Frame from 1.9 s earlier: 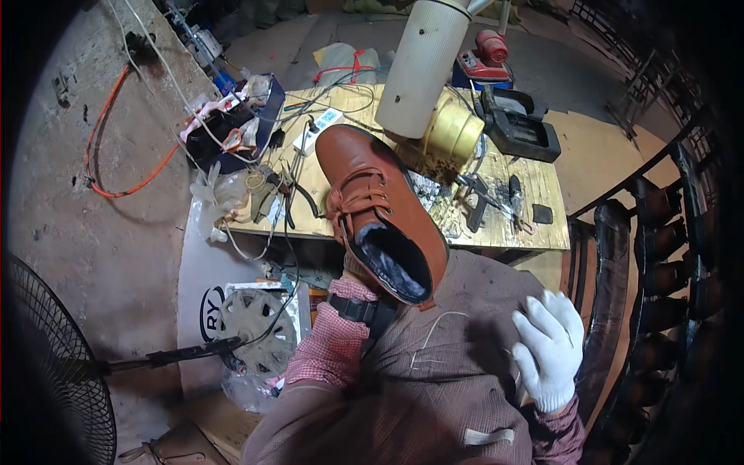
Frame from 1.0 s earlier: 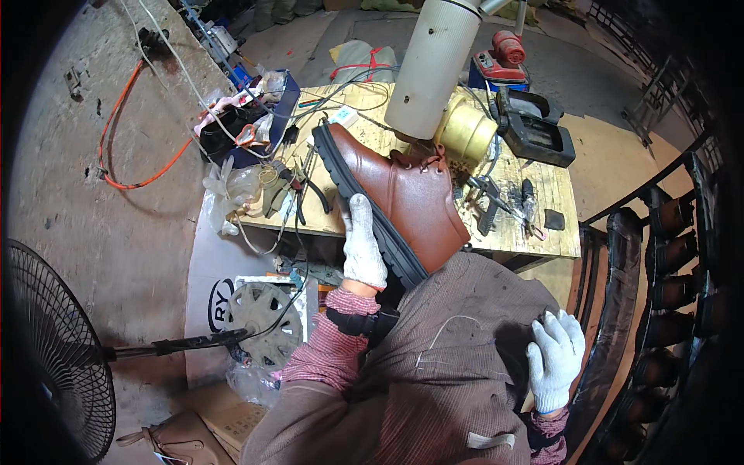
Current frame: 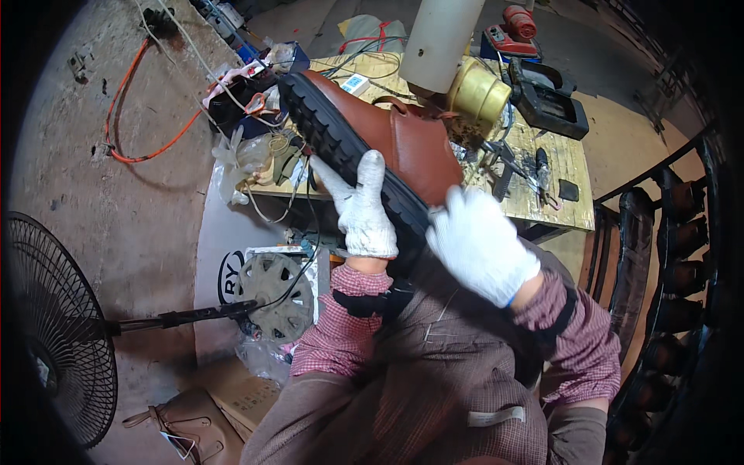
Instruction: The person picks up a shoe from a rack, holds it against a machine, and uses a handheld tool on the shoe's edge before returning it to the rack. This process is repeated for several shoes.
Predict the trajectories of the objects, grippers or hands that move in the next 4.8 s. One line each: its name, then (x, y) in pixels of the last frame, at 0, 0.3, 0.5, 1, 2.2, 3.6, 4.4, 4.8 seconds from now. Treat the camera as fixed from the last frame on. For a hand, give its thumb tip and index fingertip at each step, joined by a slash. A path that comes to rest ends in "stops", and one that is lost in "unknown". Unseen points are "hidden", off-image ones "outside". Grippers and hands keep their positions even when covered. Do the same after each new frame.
brown leather shoe: (374, 151) (357, 143) (377, 163) (627, 377) hidden hidden hidden hidden
brown leather shoe: hidden hidden hidden hidden hidden (386, 168) (393, 120) (390, 76)
left hand: (370, 148)/(313, 158) (326, 134)/(305, 154) (333, 159)/(346, 146) (524, 244)/(542, 256) (591, 327)/(593, 321) (345, 193)/(386, 173) (346, 126)/(315, 138) (356, 71)/(310, 101)
right hand: (444, 241)/(444, 232) (505, 311)/(501, 298) (513, 318)/(527, 271) (566, 446)/(601, 415) unknown

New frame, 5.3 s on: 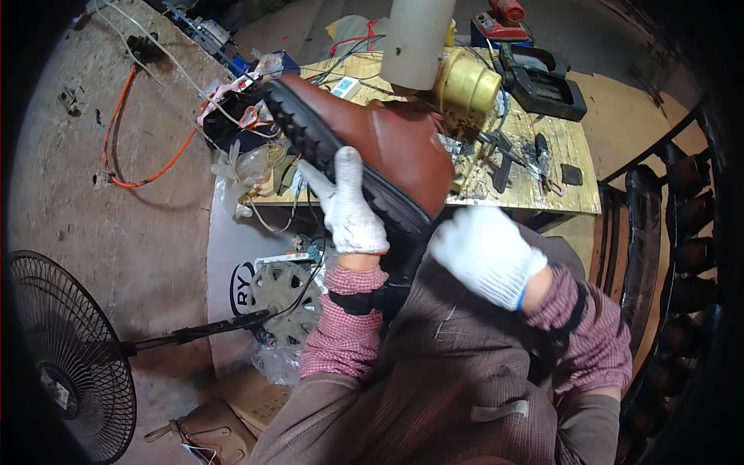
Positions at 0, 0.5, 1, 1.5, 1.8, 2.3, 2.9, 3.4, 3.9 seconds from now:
brown leather shoe: (366, 151) (399, 220) hidden hidden hidden hidden hidden hidden hidden
brown leather shoe: hidden hidden hidden hidden hidden hidden (400, 185) (406, 196) (390, 159)
left hand: (344, 152)/(308, 162) (348, 213)/(380, 191) (509, 219)/(533, 223) (579, 242)/(585, 241) (563, 240)/(564, 232) (563, 257)/(579, 261) (361, 187)/(401, 174) (348, 204)/(397, 174) (341, 148)/(337, 147)
right hand: (453, 261)/(450, 252) (494, 314)/(505, 243) unknown

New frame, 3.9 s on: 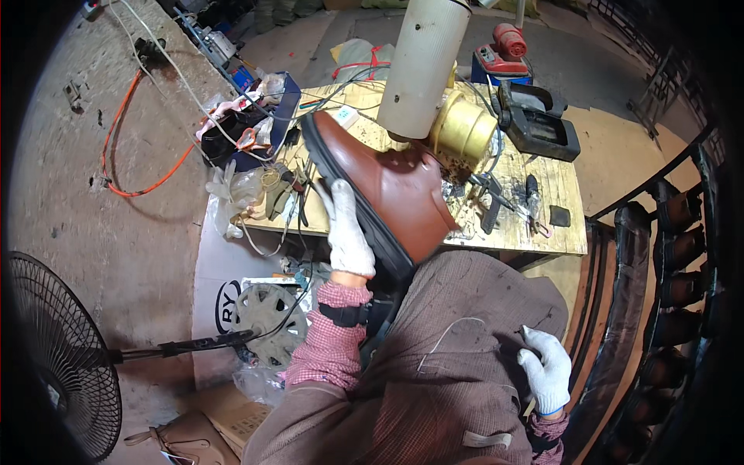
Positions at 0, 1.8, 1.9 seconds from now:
brown leather shoe: (381, 195) (384, 296) (382, 291)
airbrush tool with blue hose: (500, 198) (486, 282) (483, 289)
left hand: (334, 183)/(330, 179) (396, 258)/(420, 257) (395, 257)/(419, 257)
right hand: (520, 358)/(528, 337) (453, 297)/(466, 290) (451, 300)/(464, 294)

